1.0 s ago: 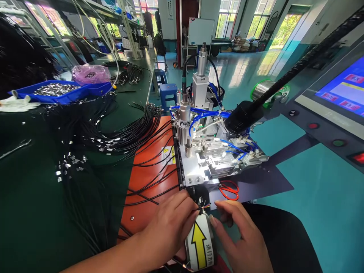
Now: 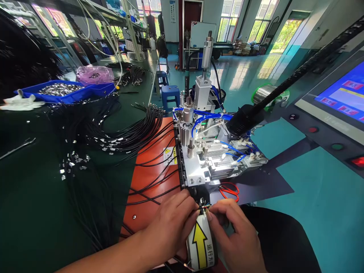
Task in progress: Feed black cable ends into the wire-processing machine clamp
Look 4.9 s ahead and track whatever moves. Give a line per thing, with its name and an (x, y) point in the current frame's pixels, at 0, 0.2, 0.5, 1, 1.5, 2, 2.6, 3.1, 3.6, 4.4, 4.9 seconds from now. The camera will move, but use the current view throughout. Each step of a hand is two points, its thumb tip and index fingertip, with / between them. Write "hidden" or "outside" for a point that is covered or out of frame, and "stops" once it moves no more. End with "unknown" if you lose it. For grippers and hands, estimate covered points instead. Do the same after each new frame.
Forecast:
left hand: (195, 211)/(195, 218) (194, 211)/(194, 218) (194, 211)/(194, 218) (195, 212)/(196, 220) (194, 211)/(200, 208) (190, 210)/(200, 208) (189, 210)/(199, 209) (186, 215)/(199, 208) (189, 213)/(199, 210) (192, 209)/(199, 210) (192, 208)/(199, 209)
right hand: (210, 211)/(209, 219) (209, 213)/(207, 218) (207, 214)/(206, 220) (209, 200)/(211, 214) (208, 197)/(209, 208) (205, 195)/(205, 206) (206, 196)/(205, 205) (206, 196)/(206, 206) (207, 202)/(207, 208) (209, 197)/(205, 200) (207, 198)/(204, 203)

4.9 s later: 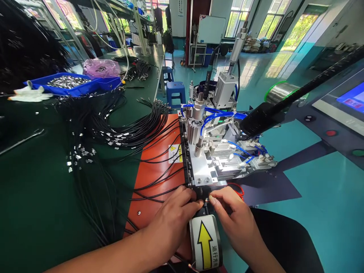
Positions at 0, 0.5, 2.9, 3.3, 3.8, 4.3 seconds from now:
black cable with stripped end: (205, 202) (206, 202) (160, 192) stops
black cable with stripped end: hidden hidden (207, 227) (210, 212) stops
left hand: (197, 208)/(205, 209) (197, 208)/(204, 207) (202, 230)/(208, 235) (204, 214)/(206, 220) (202, 214)/(201, 224) (201, 214)/(200, 224)
right hand: (212, 198)/(209, 203) (213, 194)/(211, 205) (212, 229)/(214, 235) (223, 219)/(222, 209) (223, 221)/(220, 210) (221, 221)/(216, 208)

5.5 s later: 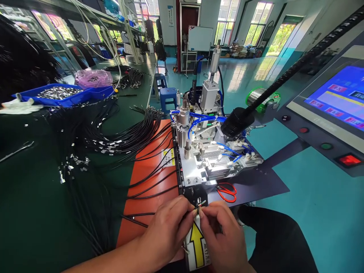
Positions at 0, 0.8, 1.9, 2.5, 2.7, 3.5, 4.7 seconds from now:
left hand: (193, 212)/(191, 221) (193, 213)/(192, 222) (194, 214)/(192, 225) (187, 210)/(197, 207) (188, 208)/(196, 208) (186, 208)/(194, 209) (187, 209)/(195, 211)
right hand: (203, 214)/(202, 218) (202, 211)/(203, 213) (207, 198)/(210, 213) (204, 193)/(205, 207) (203, 193)/(204, 206) (203, 193)/(204, 206) (208, 198)/(204, 204)

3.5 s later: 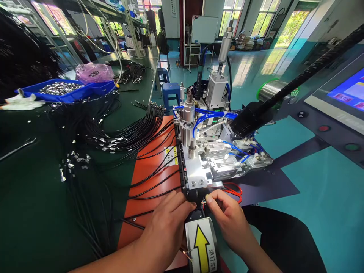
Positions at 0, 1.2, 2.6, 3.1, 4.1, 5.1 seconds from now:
right hand: (207, 195)/(208, 208) (213, 201)/(209, 206) (211, 198)/(208, 206) (205, 195)/(207, 208) stops

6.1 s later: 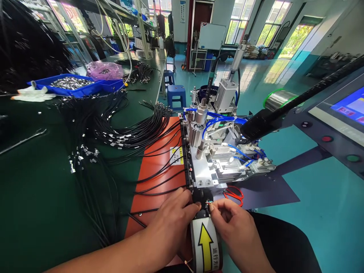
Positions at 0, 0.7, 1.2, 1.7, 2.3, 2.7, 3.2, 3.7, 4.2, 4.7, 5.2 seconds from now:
black cable with stripped end: (204, 206) (205, 204) (204, 204) (204, 204) (202, 203) (202, 204) (162, 194) stops
left hand: (195, 211)/(201, 214) (194, 210)/(201, 212) (196, 212)/(202, 213) (194, 211)/(202, 211) (189, 211)/(198, 212) (187, 214)/(194, 214) (183, 231)/(192, 217) (202, 214)/(204, 219) (200, 213)/(198, 223) (201, 211)/(195, 225) (199, 212)/(197, 221)
right hand: (209, 206)/(210, 215) (215, 200)/(212, 202) (213, 201)/(209, 206) (212, 197)/(212, 209) (211, 195)/(211, 209) (216, 198)/(213, 208) (192, 240)/(190, 253) (218, 218)/(219, 206) (218, 219)/(216, 209) (218, 220)/(214, 210) (212, 214)/(210, 220)

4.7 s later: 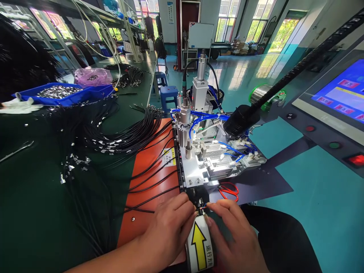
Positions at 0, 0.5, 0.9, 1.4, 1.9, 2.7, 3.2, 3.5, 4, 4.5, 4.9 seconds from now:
left hand: (194, 211)/(188, 225) (192, 211)/(191, 220) (193, 212)/(192, 224) (194, 212)/(192, 224) (193, 211)/(191, 223) (192, 211)/(194, 218) (186, 209)/(197, 207) stops
right hand: (211, 218)/(207, 208) (204, 212)/(203, 218) (211, 203)/(210, 214) (207, 200)/(209, 215) (207, 200)/(210, 215) (207, 199)/(209, 212) (206, 196)/(206, 207) stops

